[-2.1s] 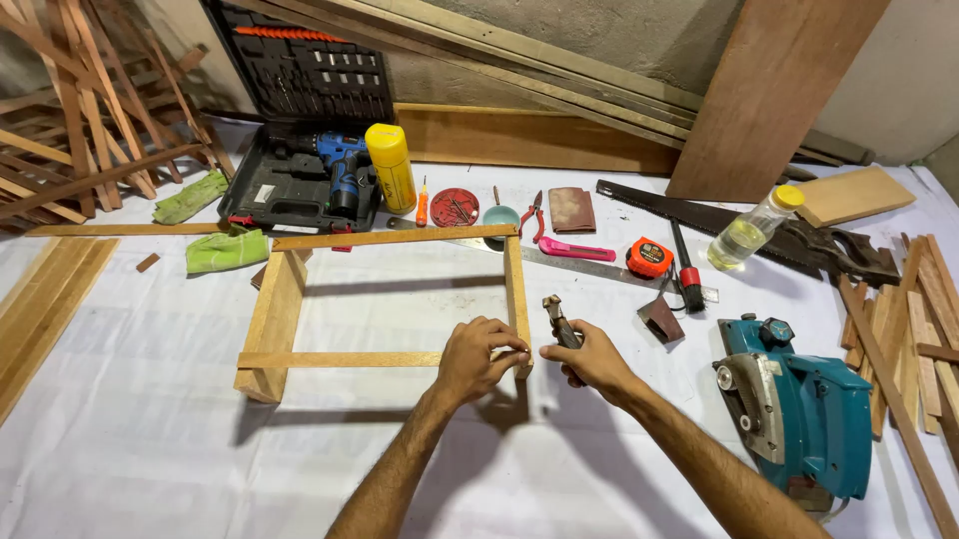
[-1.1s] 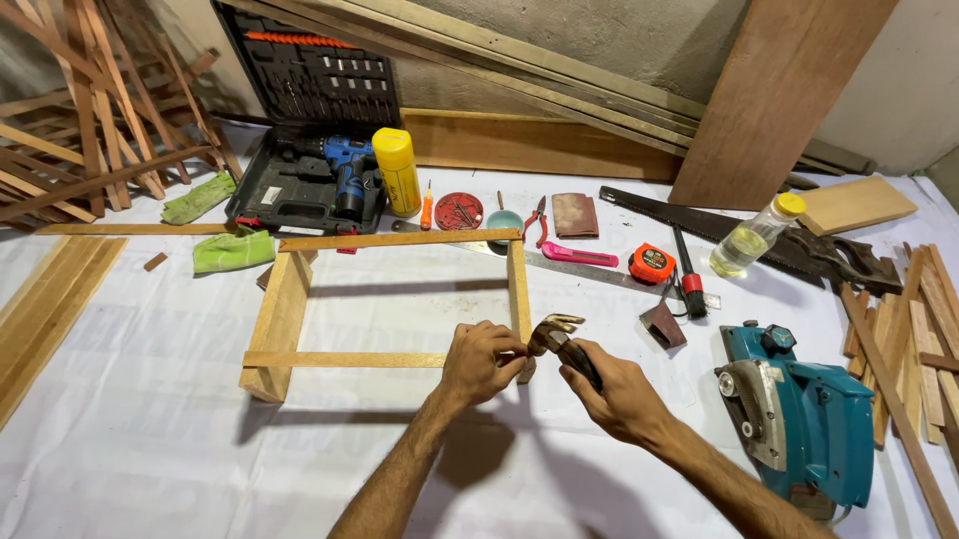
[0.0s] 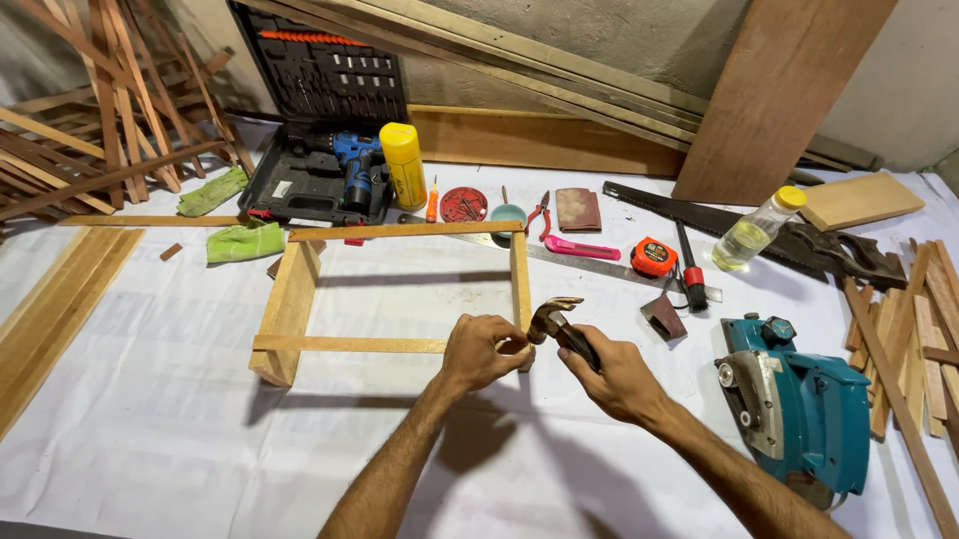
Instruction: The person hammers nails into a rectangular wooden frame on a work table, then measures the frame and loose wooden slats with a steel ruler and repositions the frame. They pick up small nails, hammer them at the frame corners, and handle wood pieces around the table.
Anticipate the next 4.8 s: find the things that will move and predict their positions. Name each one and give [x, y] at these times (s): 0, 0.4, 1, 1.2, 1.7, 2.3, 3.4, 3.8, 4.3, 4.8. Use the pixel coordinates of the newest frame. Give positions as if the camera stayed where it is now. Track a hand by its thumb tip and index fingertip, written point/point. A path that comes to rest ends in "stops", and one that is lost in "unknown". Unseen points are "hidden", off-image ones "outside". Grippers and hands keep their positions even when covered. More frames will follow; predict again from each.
claw hammer with dark handle: [565, 332] [571, 329] [562, 336] [563, 336] [564, 331] [553, 344] [559, 332] [581, 309] [577, 308] [501, 274]
left hand: [531, 352]/[525, 344] [530, 353]/[525, 343] [530, 354]/[523, 345] [529, 357]/[525, 344] [528, 359]/[520, 344] [528, 356]/[519, 346] [526, 350]/[517, 341] [542, 361]/[524, 339] [534, 347]/[527, 334] [421, 310]/[409, 297]
right hand: [563, 355]/[567, 336] [568, 353]/[574, 329] [561, 360]/[564, 339] [561, 362]/[565, 335] [562, 356]/[568, 324] [554, 369]/[558, 346] [560, 353]/[562, 334] [573, 321]/[577, 336] [569, 318]/[578, 338] [494, 296]/[507, 286]

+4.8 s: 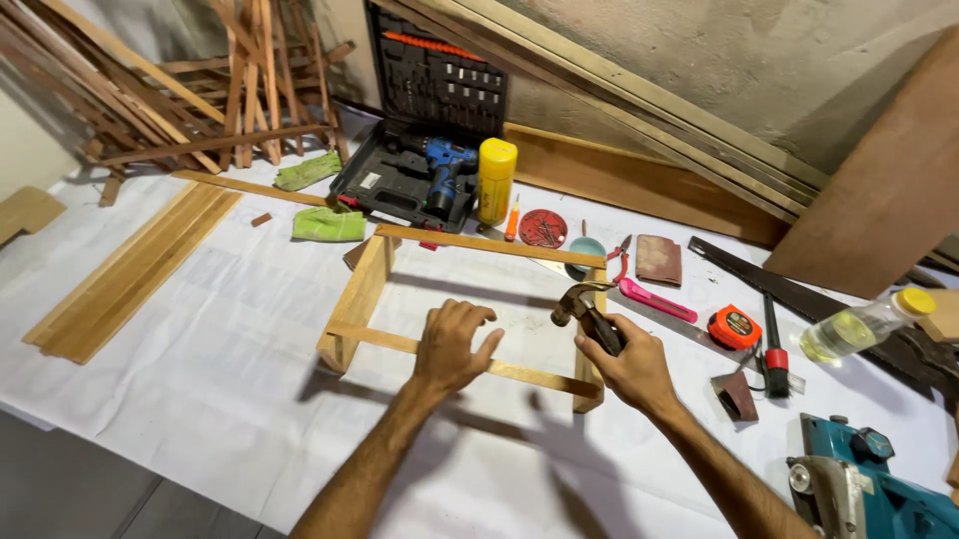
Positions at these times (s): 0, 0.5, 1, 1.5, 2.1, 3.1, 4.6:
claw hammer with dark handle: [589, 317] [437, 303] [426, 308] [425, 308] [427, 313] [426, 313] [486, 284]
rectangular wooden frame: [468, 313] [469, 301] [473, 300] [477, 299] [483, 302] [485, 301] [475, 309]
left hand: [502, 336]/[493, 320] [327, 349]/[338, 307] [340, 340]/[345, 316] [346, 339]/[339, 309] [335, 339]/[334, 321] [334, 337]/[338, 330] [391, 325]/[385, 306]
right hand: [580, 339]/[591, 330] [422, 330]/[430, 316] [409, 336]/[420, 320] [407, 336]/[419, 325] [408, 338]/[421, 328] [407, 335]/[420, 328] [470, 294]/[483, 305]

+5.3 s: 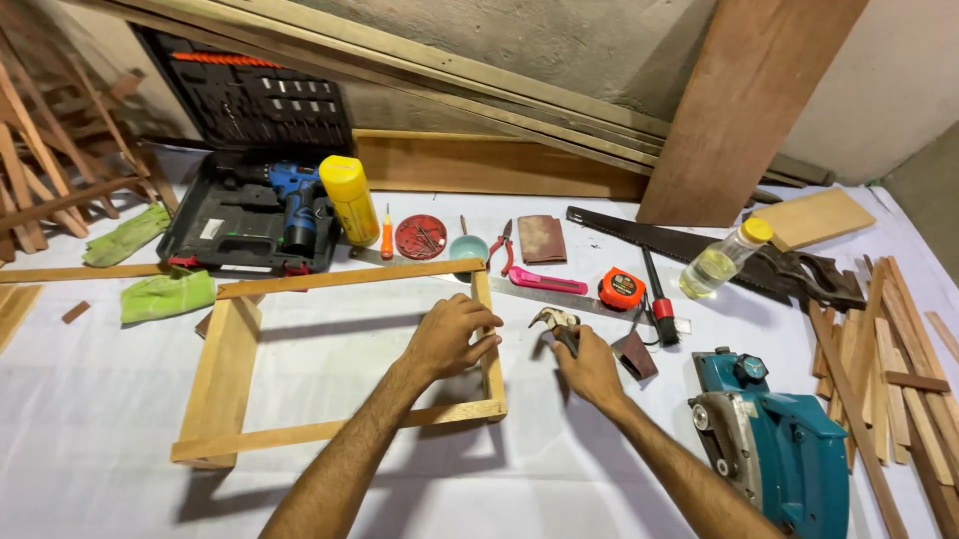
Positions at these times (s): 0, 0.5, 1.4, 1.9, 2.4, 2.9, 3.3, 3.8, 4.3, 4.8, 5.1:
small metal nails: hidden hidden hidden hidden hidden hidden hidden hidden [444, 196] [523, 213] [573, 250]
left hand: [498, 340]/[497, 327] [482, 314]/[478, 310] [405, 225]/[411, 224] [406, 233]/[413, 225] [404, 232]/[406, 227] [405, 228]/[407, 228] [410, 227]/[410, 226] [406, 229]/[407, 229] [440, 191]/[439, 188] [524, 216]/[521, 208] [572, 253]/[572, 247]
right hand: [557, 344]/[572, 336] [544, 354]/[561, 334] [440, 221]/[433, 218] [427, 224]/[425, 218] [421, 233]/[422, 227] [431, 229]/[425, 225] [423, 233]/[418, 226] [436, 241]/[429, 233] [455, 188]/[452, 194] [536, 206]/[525, 213] [580, 253]/[568, 256]

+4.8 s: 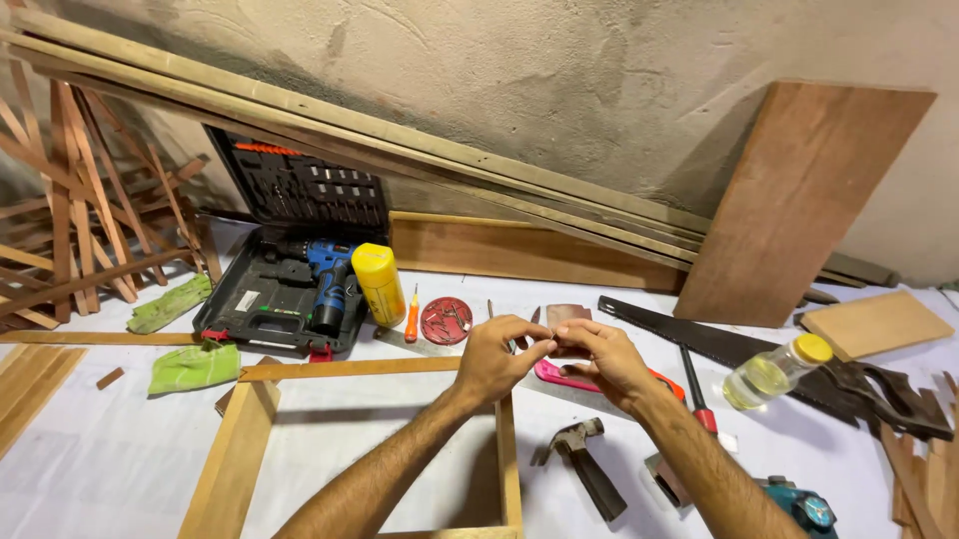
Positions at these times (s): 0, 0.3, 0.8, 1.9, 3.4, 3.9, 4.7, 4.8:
claw hammer with dark handle: [586, 464] [586, 464] [588, 470] [445, 404] [271, 485] [244, 482] [248, 495] [244, 493]
rectangular wooden frame: [363, 457] [363, 457] [363, 457] [363, 457] [407, 431] stops
small metal nails: [553, 337] [605, 384] [594, 413] hidden hidden hidden hidden hidden
left hand: [552, 345]/[550, 335] [602, 392]/[604, 382] [593, 417]/[591, 415] [354, 453]/[353, 449] outside outside outside outside
right hand: [567, 329]/[556, 333] [613, 386]/[600, 386] [590, 480]/[606, 459] [412, 451]/[425, 459] outside outside outside outside

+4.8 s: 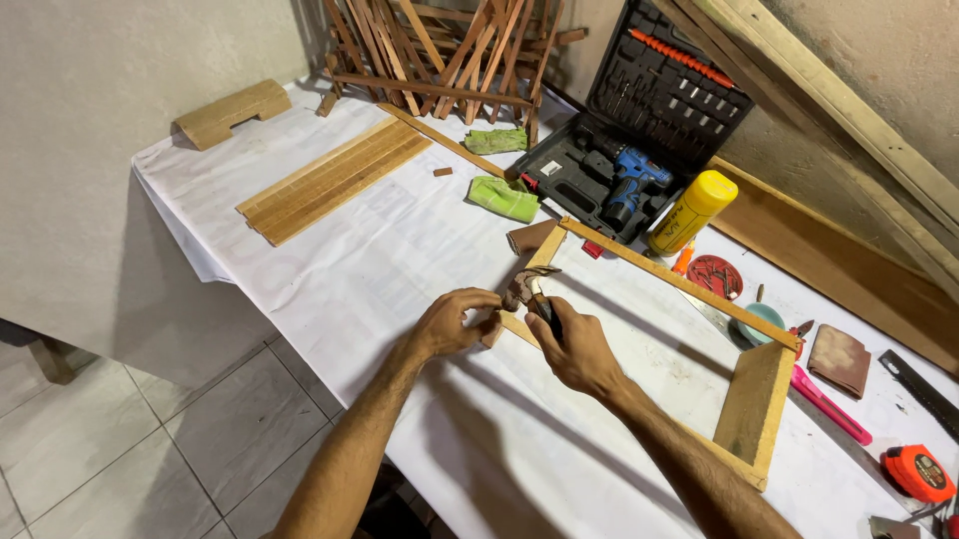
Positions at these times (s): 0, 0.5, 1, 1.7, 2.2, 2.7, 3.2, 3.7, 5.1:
claw hammer with dark handle: [539, 301] [547, 300] [530, 316] [529, 315] [540, 306] [579, 291] [588, 278] [542, 283] [532, 292]
left hand: [495, 325]/[502, 302] [495, 329]/[502, 312] [487, 325]/[500, 311] [492, 324]/[500, 308] [491, 329]/[500, 299] [501, 328]/[504, 292] [515, 305]/[521, 269] [512, 274]/[520, 270] [509, 281]/[516, 277]
right hand: [529, 317]/[539, 319] [537, 314]/[541, 305] [523, 333]/[535, 338] [522, 332]/[534, 332] [532, 320]/[539, 325] [568, 302]/[575, 323] [577, 286]/[583, 308] [532, 292]/[540, 291] [520, 307]/[532, 309]

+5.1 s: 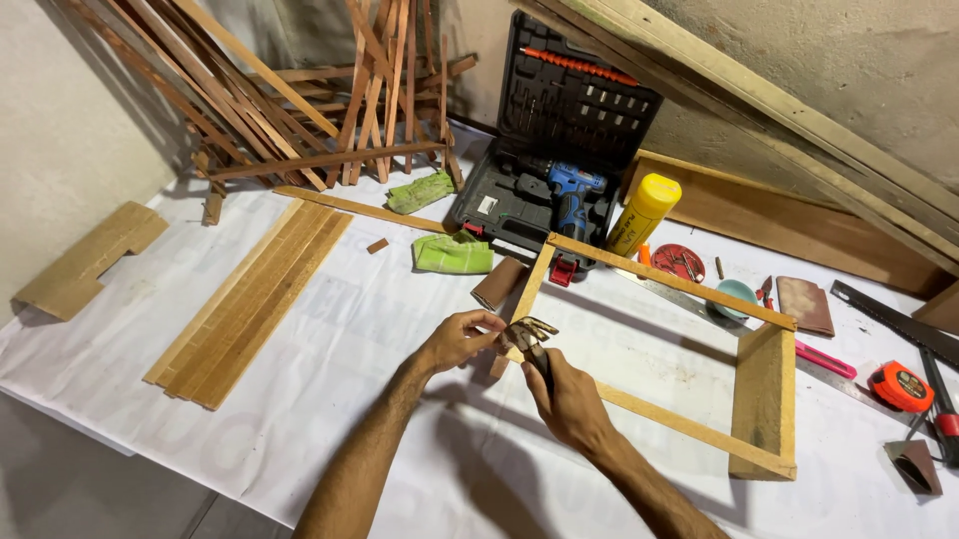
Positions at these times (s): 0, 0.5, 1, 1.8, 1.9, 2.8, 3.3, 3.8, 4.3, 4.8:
claw hammer with dark handle: [533, 349] [541, 347] [557, 348] [586, 333] [611, 331] [846, 415] [869, 439] [854, 445] [894, 445] [894, 445]
left hand: [498, 338]/[502, 328] [497, 334]/[501, 330] [498, 337]/[501, 329] [542, 308]/[532, 272] [568, 307]/[567, 275] [673, 440]/[618, 432] [674, 440]/[615, 433] [796, 458]/[734, 397] [791, 446]/[748, 420] [795, 449]/[752, 417]
right hand: [528, 370]/[538, 366] [533, 366]/[540, 363] [544, 364]/[550, 351] [568, 349]/[575, 354] [587, 347]/[595, 350] [807, 422]/[827, 422] [829, 442]/[849, 444] [809, 452]/[837, 445] [809, 425]/[807, 407] [793, 402]/[783, 379]

